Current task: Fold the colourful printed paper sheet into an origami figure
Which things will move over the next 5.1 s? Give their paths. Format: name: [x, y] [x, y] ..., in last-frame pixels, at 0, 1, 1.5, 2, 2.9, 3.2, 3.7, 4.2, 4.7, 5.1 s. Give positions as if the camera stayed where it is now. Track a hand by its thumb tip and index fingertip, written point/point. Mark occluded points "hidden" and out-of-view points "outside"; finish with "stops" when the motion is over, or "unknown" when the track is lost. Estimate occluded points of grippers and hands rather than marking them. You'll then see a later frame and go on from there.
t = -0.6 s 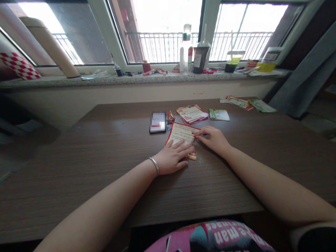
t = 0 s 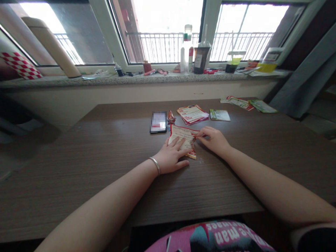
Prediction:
colourful printed paper sheet: [184, 138] [185, 139] [185, 140] [187, 146] [187, 148] [187, 148] [185, 143] [185, 141] [185, 140] [188, 139]
left hand: [189, 164]/[193, 150] [189, 165]/[188, 144] [186, 155]/[181, 149] [187, 154]/[187, 132] [185, 153]/[187, 140] [184, 151]/[185, 137] [187, 154]/[186, 133] [187, 147]/[186, 135] [186, 142]/[188, 141] [186, 141]/[188, 141]
right hand: [198, 137]/[197, 138] [197, 134]/[200, 136] [197, 137]/[199, 138] [196, 141]/[197, 142] [196, 145]/[193, 144] [197, 146]/[192, 141] [194, 145]/[190, 140] [193, 143]/[193, 141] [192, 143]/[192, 141] [192, 143]/[190, 142]

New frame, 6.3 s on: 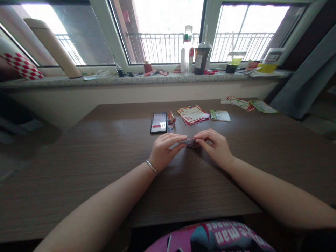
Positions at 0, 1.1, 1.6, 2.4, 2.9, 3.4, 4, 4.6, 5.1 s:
left hand: [186, 145]/[188, 140] [185, 143]/[186, 144] [187, 146]/[187, 147] [186, 147]/[183, 150] [185, 148]/[182, 152] [184, 148]/[182, 152] [185, 150]/[183, 151] [185, 150]/[183, 149] [177, 142]/[174, 143]
right hand: [197, 140]/[195, 140] [193, 144]/[192, 143] [192, 146]/[192, 146] [191, 147]/[190, 147] [193, 145]/[193, 148] [194, 144]/[194, 146] [193, 145]/[193, 147] [194, 144]/[195, 146] [198, 143]/[198, 144]

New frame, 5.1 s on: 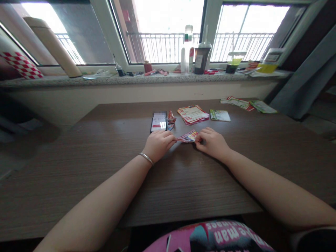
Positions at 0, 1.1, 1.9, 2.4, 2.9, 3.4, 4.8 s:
left hand: [177, 141]/[173, 142] [177, 139]/[178, 138] [179, 147]/[180, 147] [179, 145]/[183, 141] [172, 137]/[173, 133] [176, 144]/[179, 144] [185, 161]/[194, 155]
right hand: [198, 141]/[198, 143] [197, 141]/[198, 142] [197, 138]/[192, 131] [196, 141]/[194, 141] [193, 147]/[192, 148] [196, 147]/[194, 149] [196, 139]/[196, 140]

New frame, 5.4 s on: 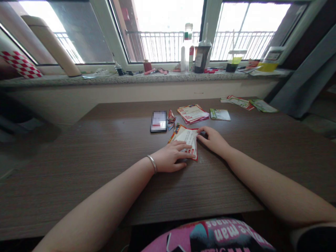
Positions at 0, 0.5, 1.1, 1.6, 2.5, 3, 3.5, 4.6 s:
left hand: [186, 165]/[197, 159] [188, 167]/[197, 156] [188, 167]/[196, 154] [189, 167]/[197, 153] [189, 167]/[195, 152] [187, 163]/[188, 144] [185, 154]/[182, 137] [186, 151]/[187, 127]
right hand: [198, 136]/[197, 134] [198, 135]/[197, 135] [200, 132]/[200, 132] [197, 136]/[198, 135] [197, 142]/[199, 142] [198, 141]/[201, 141] [198, 140]/[195, 138] [196, 142]/[194, 144]

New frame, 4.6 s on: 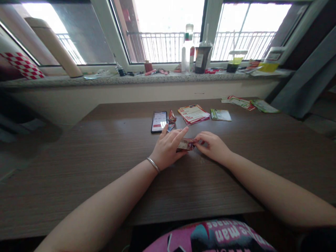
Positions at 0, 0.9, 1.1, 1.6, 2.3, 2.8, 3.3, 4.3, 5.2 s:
colourful printed paper sheet: [185, 144] [187, 142] [186, 140] [183, 140] [187, 140] [190, 140] [187, 133] [192, 136] [190, 140]
left hand: [187, 152]/[188, 128] [185, 150]/[184, 130] [185, 148]/[184, 128] [184, 145]/[176, 122] [187, 143]/[188, 137] [187, 143]/[192, 139] [188, 143]/[189, 141] [187, 144]/[189, 143] [184, 143]/[185, 145]
right hand: [196, 144]/[194, 145] [194, 138]/[196, 137] [194, 138]/[197, 137] [196, 142]/[193, 139] [193, 143]/[192, 141] [193, 142]/[193, 143] [195, 141]/[195, 140] [196, 144]/[195, 143] [199, 142]/[198, 144]

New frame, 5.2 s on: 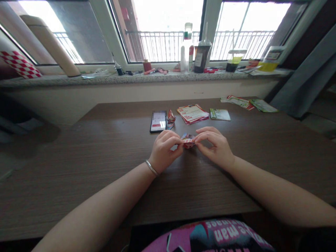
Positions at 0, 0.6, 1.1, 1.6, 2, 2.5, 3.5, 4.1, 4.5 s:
left hand: [183, 143]/[183, 145] [185, 146]/[184, 149] [187, 149]/[186, 150] stops
right hand: [197, 143]/[196, 144] [194, 147]/[192, 148] [192, 149]/[191, 149] [193, 147]/[192, 149] [193, 147]/[192, 148] [193, 147]/[192, 149] [193, 146]/[191, 147] [192, 149]/[190, 149] [194, 144]/[194, 147]

